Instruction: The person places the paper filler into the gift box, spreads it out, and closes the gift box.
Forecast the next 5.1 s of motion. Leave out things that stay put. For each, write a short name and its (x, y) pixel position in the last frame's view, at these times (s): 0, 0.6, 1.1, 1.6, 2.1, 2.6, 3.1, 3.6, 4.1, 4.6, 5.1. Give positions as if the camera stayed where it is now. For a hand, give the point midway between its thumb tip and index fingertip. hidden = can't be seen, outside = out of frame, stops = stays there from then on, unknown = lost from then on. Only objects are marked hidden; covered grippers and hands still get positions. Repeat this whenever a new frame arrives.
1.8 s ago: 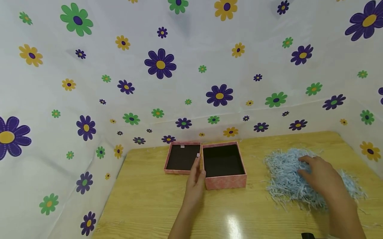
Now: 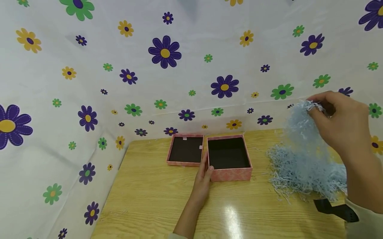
light blue shredded paper filler: (304, 151) (283, 103) (252, 81) (224, 92) (223, 137) (222, 151) (222, 155) (228, 156) (228, 156) (297, 174) (302, 159)
right hand: (310, 104) (291, 69) (257, 38) (227, 58) (223, 113) (220, 138) (217, 143) (247, 131) (282, 148) (285, 153) (298, 133)

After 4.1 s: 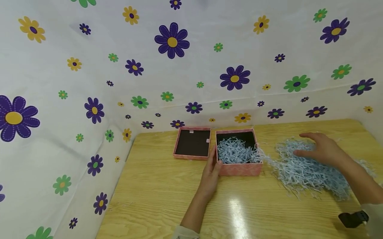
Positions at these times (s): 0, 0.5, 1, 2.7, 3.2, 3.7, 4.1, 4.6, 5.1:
light blue shredded paper filler: (237, 151) (310, 172) (318, 156) hidden (295, 84) (253, 93) (235, 129) (233, 147) (229, 151)
right hand: (294, 143) (296, 149) (313, 128) unknown

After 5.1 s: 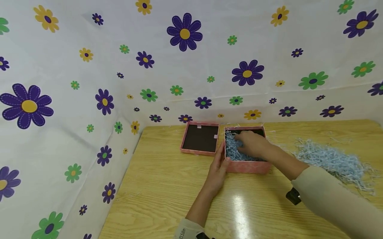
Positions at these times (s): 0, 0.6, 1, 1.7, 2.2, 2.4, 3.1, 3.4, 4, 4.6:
light blue shredded paper filler: (237, 149) (242, 146) (246, 146) (317, 159) (301, 159) (303, 159) (309, 134) (294, 126) (242, 144) (238, 144)
right hand: (235, 143) (242, 133) (291, 133) (317, 151) (304, 161) (306, 157) (311, 131) (295, 125) (242, 139) (232, 151)

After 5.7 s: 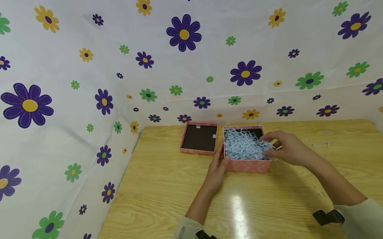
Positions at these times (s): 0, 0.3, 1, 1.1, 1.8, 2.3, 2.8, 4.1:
light blue shredded paper filler: (246, 145) (246, 144) (240, 144) (239, 145) (243, 144) (236, 145) (238, 146) (241, 147)
right hand: (260, 145) (260, 134) (240, 131) (239, 135) (244, 131) (236, 148) (234, 142) (239, 139)

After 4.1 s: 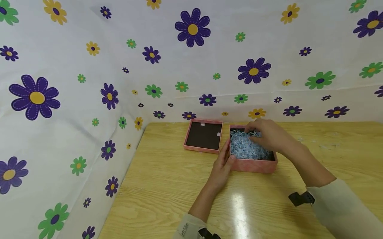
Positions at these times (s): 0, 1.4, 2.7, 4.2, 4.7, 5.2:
light blue shredded paper filler: (248, 146) (266, 149) stops
pink gift box lid with ribbon bow: (204, 136) (204, 136) (204, 136) (238, 129) (252, 131) (252, 128)
left hand: (231, 146) (209, 136) (186, 140) (217, 136) (229, 139) (226, 139)
right hand: (245, 138) (242, 129) (213, 148) (261, 132) (275, 134) (276, 133)

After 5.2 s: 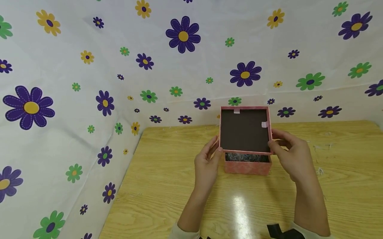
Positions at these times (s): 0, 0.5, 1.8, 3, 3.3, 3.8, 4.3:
pink gift box lid with ribbon bow: (245, 130) (245, 125) (244, 135) (246, 139) (246, 141) stops
left hand: (220, 141) (222, 143) (212, 137) (222, 141) (223, 143) stops
right hand: (269, 134) (270, 130) (269, 137) (264, 138) (264, 139) (262, 141) (260, 141)

